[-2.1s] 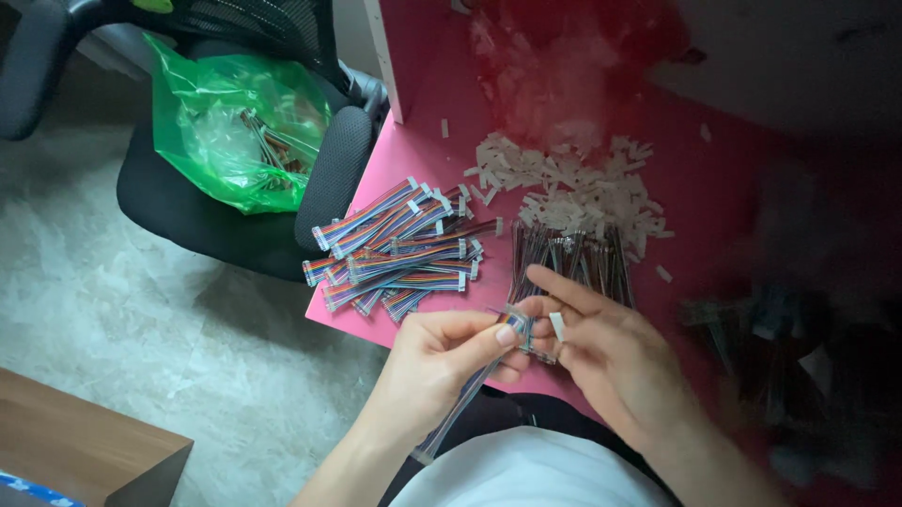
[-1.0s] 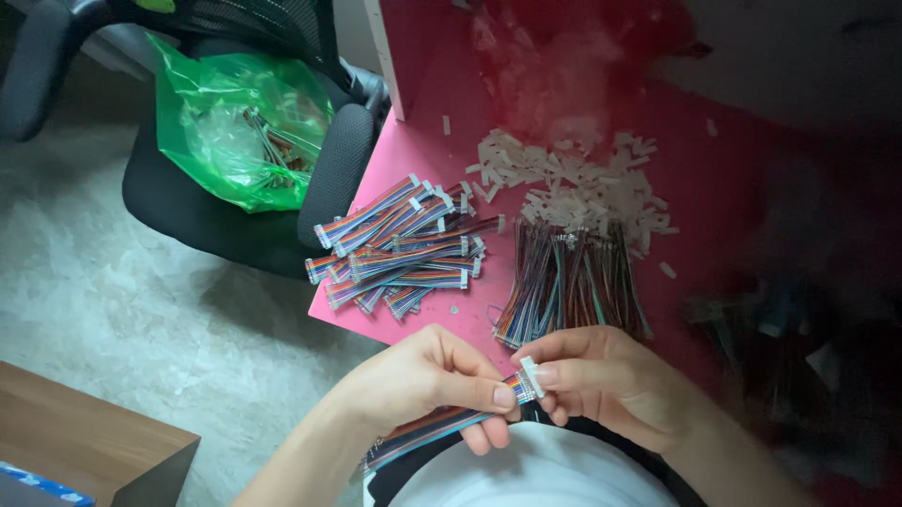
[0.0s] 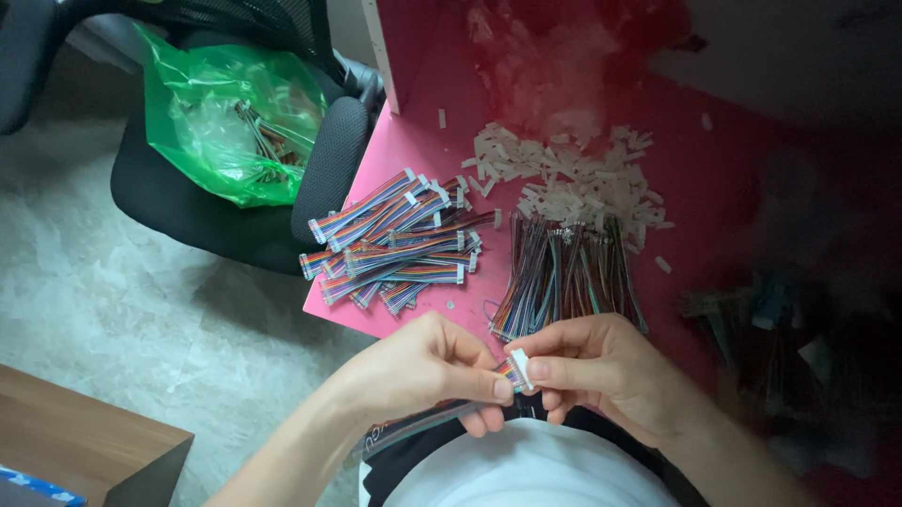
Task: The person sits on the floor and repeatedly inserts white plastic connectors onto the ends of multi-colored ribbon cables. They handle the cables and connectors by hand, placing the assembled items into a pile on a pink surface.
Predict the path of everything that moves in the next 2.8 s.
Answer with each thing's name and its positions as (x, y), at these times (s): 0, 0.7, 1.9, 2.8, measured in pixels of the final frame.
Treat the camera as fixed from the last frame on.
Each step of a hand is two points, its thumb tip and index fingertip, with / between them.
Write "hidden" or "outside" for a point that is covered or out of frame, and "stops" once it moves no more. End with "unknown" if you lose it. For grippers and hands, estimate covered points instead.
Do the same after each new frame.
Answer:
white plastic connector: (521, 369) (513, 362) (494, 324) hidden
left hand: (506, 391)/(504, 402) (511, 377)/(507, 392) (487, 341)/(482, 341) (401, 246)/(391, 221)
right hand: (535, 366)/(512, 358) (521, 363)/(510, 356) (517, 337)/(504, 328) (559, 306)/(541, 305)

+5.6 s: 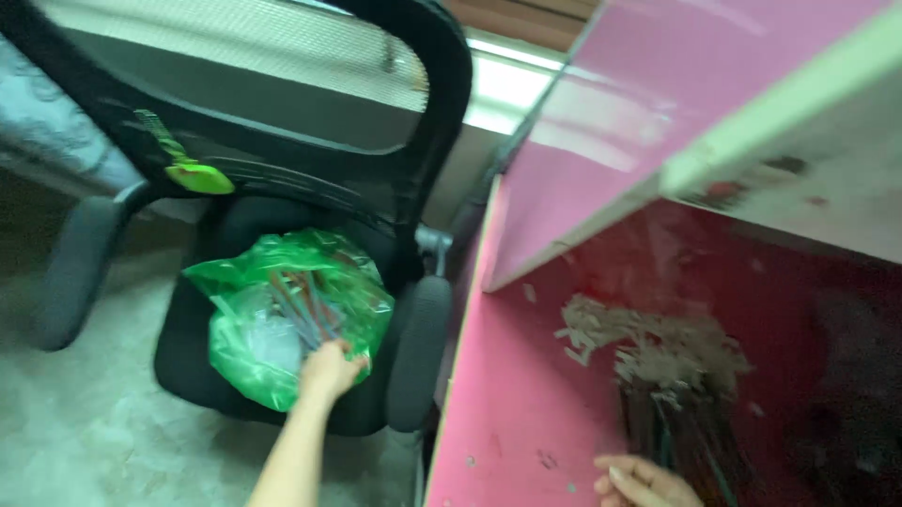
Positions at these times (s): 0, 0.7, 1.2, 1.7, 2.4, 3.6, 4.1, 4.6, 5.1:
bunch of ribbon cables with white connectors: (310, 313) (346, 307) stops
pile of loose bare-ended ribbon cables: (684, 437) (682, 456) outside outside stops
thick bundle of rainbow ribbon cables: hidden (821, 460) (821, 460) (849, 479) (754, 498) outside outside outside outside
brown paper wrapper: hidden hidden hidden (829, 479) outside (663, 506) (662, 500) (667, 491) (664, 484)
left hand: (362, 365)/(332, 347) (632, 483)/(599, 440) (619, 455)/(593, 462) outside/(660, 456) outside/(750, 492) outside outside outside/(655, 504) outside/(653, 499)
right hand: (618, 473)/(605, 466) (648, 465)/(710, 420) (625, 493)/(632, 445) (800, 493)/(830, 445) outside outside/(652, 457) outside/(650, 448) outside/(655, 449) outside/(666, 453)

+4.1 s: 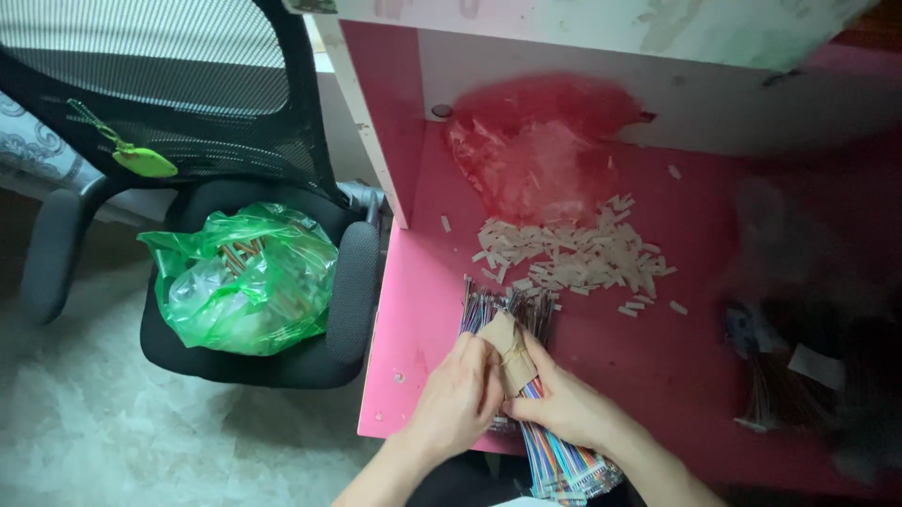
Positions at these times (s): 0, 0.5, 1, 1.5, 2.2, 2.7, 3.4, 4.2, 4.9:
thick bundle of rainbow ribbon cables: (540, 410) (553, 407) (562, 414) (572, 409) (568, 402) (587, 432) (586, 418) (576, 359) (626, 367)
brown paper wrapper: (509, 353) (523, 348) (534, 346) (539, 341) (542, 337) (532, 381) (472, 350) (491, 366) (580, 299)
left hand: (499, 374)/(491, 364) (507, 363)/(501, 356) (513, 366)/(510, 359) (526, 368)/(521, 358) (520, 354)/(521, 314) (494, 380)/(510, 331) (426, 339)/(439, 329) (464, 344)/(467, 339) (536, 363)/(541, 367)
right hand: (505, 410)/(513, 321) (510, 401)/(521, 324) (516, 389)/(537, 328) (538, 348)/(525, 347) (538, 345)/(519, 359) (532, 438)/(516, 423) (536, 433)/(513, 389) (555, 365)/(578, 335) (598, 344)/(588, 333)

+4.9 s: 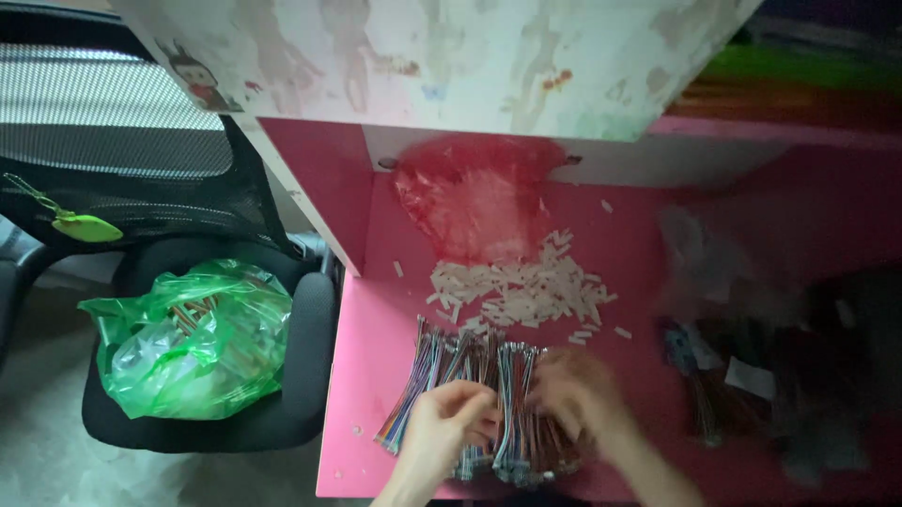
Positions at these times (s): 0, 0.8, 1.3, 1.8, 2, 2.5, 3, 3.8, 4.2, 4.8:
thick bundle of rainbow ribbon cables: (533, 411) (477, 416) stops
brown paper wrapper: (515, 339) (618, 243) stops
handful of white connectors: (557, 282) (558, 274) (587, 295) (524, 434) (505, 469) (500, 449) (523, 412) (502, 424) (501, 405) (495, 420)
rainbow ribbon cable: hidden (418, 373) (424, 376) (433, 376) (455, 366) (430, 367) (443, 450) (431, 470) (427, 469) (415, 475)
left hand: (491, 399)/(497, 403) (398, 426)/(392, 422) (421, 422)/(412, 419) (436, 421)/(439, 428) (452, 415)/(453, 422) (442, 393)/(458, 395) (462, 398)/(481, 400) (454, 417)/(473, 418) (458, 409)/(474, 424) (446, 419)/(465, 424)
right hand: (553, 374)/(545, 363) (535, 274)/(542, 273) (601, 269)/(591, 273) (499, 394)/(478, 405) (466, 436)/(481, 459) (457, 442)/(467, 462) (478, 358)/(473, 395) (464, 370)/(454, 400) (459, 376)/(445, 386) (484, 373)/(459, 378)

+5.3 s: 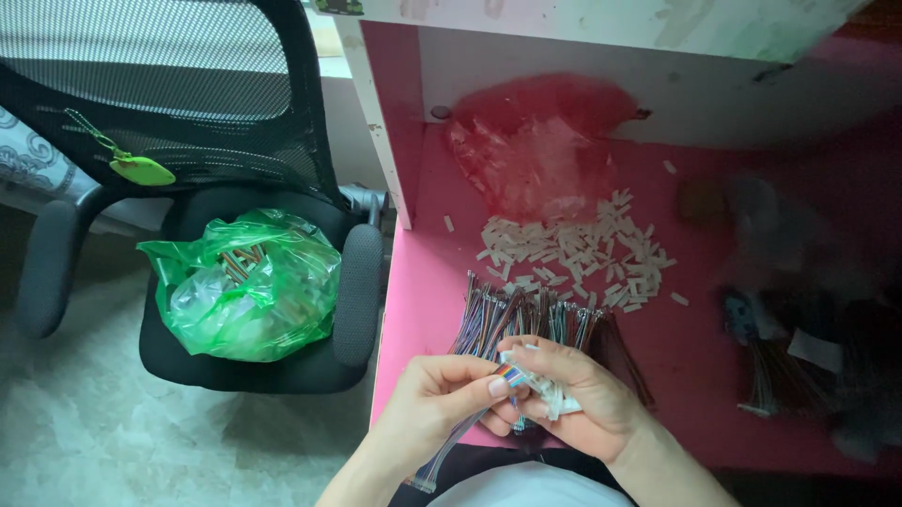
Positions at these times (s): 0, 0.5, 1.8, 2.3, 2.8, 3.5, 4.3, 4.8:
handful of white connectors: (548, 390) (560, 396) (582, 400) (585, 399) (579, 395) (562, 394) (560, 401) (556, 403)
rainbow ribbon cable: (462, 425) (460, 425) (438, 421) (437, 420) (437, 424) (434, 431) (450, 413) (453, 418)
white plastic connector: hidden hidden (529, 385) (531, 382) (524, 380) (515, 371) (515, 380) (511, 382)
left hand: (500, 382)/(519, 385) (502, 377)/(520, 380) (502, 397)/(498, 413) (504, 394)/(499, 411) (507, 396)/(499, 416) (509, 399)/(504, 413) (510, 397)/(503, 422) (502, 393)/(498, 417)
right hand: (526, 352)/(508, 352) (529, 352)/(522, 365) (543, 380)/(520, 378) (542, 376)/(522, 378) (537, 376)/(518, 374) (521, 375)/(512, 374) (523, 380)/(513, 378) (517, 384)/(509, 386)

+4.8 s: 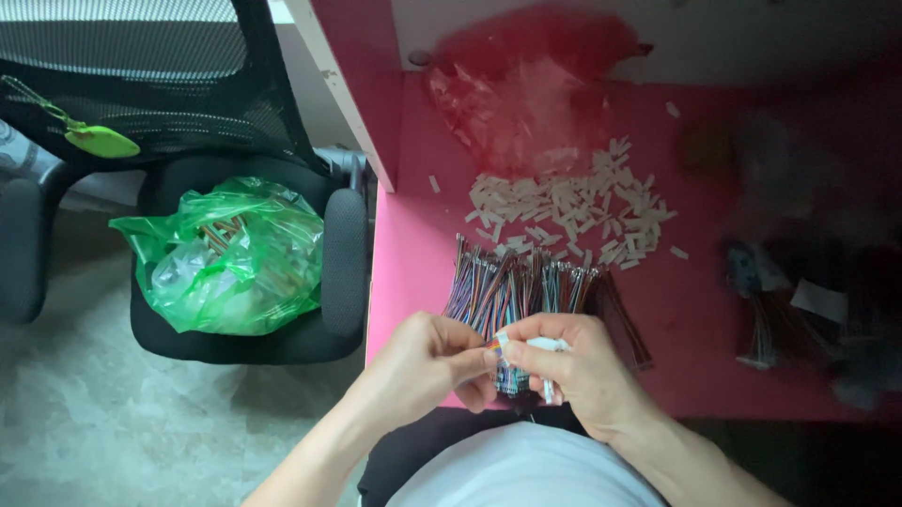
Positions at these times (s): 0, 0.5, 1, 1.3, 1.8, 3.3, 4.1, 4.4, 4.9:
handful of white connectors: (550, 363) (554, 364) (549, 368) (543, 357) (563, 333) (557, 393) (581, 311) (566, 319) (560, 343)
rainbow ribbon cable: (443, 383) (443, 384) (445, 382) (449, 361) (435, 293) (429, 252) stops
white plastic connector: (503, 344) (503, 347) (497, 351) (495, 338) (461, 258) (442, 216) stops
rainbow ribbon cable: hidden hidden hidden hidden hidden (480, 327) (486, 375) (466, 370) (458, 400)
left hand: (493, 356)/(489, 380) (495, 360)/(496, 383) (490, 353)/(482, 380) (486, 359)/(473, 375) (433, 291)/(432, 308) (461, 249)/(485, 256) (530, 316)/(542, 324) (507, 302)/(521, 313) (517, 356)/(529, 362)
right hand: (508, 346)/(501, 348) (511, 350)/(501, 348) (506, 350)/(495, 347) (503, 338)/(495, 338) (542, 294)/(528, 301) (509, 408)/(515, 428) (534, 295)/(523, 304) (545, 281)/(546, 317) (535, 331)/(502, 320)

